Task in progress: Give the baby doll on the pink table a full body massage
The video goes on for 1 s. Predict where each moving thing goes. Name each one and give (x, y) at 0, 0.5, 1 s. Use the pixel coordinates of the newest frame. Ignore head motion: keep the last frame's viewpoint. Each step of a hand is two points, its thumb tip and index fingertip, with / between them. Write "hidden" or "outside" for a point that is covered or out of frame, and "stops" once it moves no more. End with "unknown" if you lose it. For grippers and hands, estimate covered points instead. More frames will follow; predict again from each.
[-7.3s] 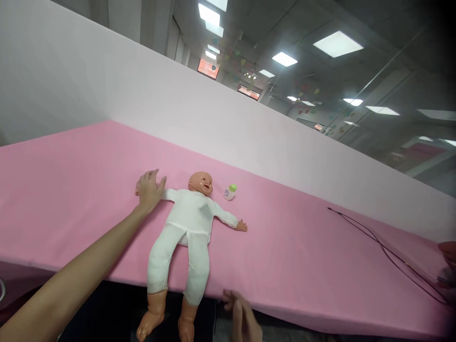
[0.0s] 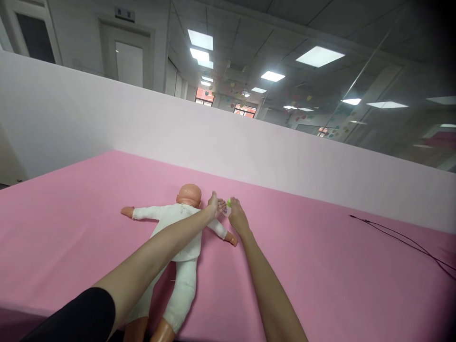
left hand: (214, 191)/(224, 198) (211, 192)/(223, 188) unknown

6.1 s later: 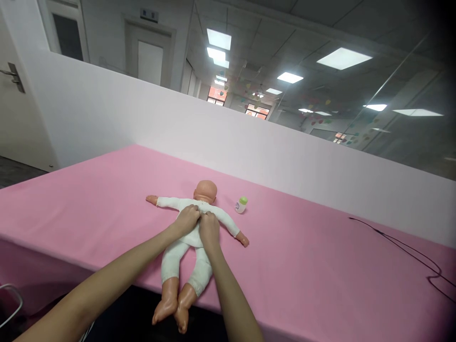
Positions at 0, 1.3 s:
left hand: (198, 214)/(200, 221) (196, 231)/(194, 231)
right hand: (204, 216)/(198, 218) (201, 230)/(198, 232)

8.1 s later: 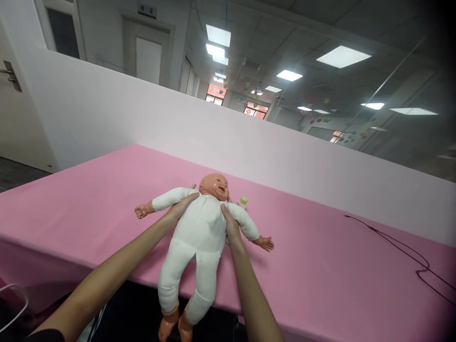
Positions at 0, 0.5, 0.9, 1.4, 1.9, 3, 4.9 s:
baby doll in white bodysuit: (201, 226) (200, 216) (199, 215) (199, 216) (200, 218) stops
right hand: (222, 204)/(215, 204) (217, 201)/(211, 204) (219, 202)/(212, 206) (214, 213)/(221, 227) (209, 213)/(208, 206) (245, 206)/(243, 197) unknown

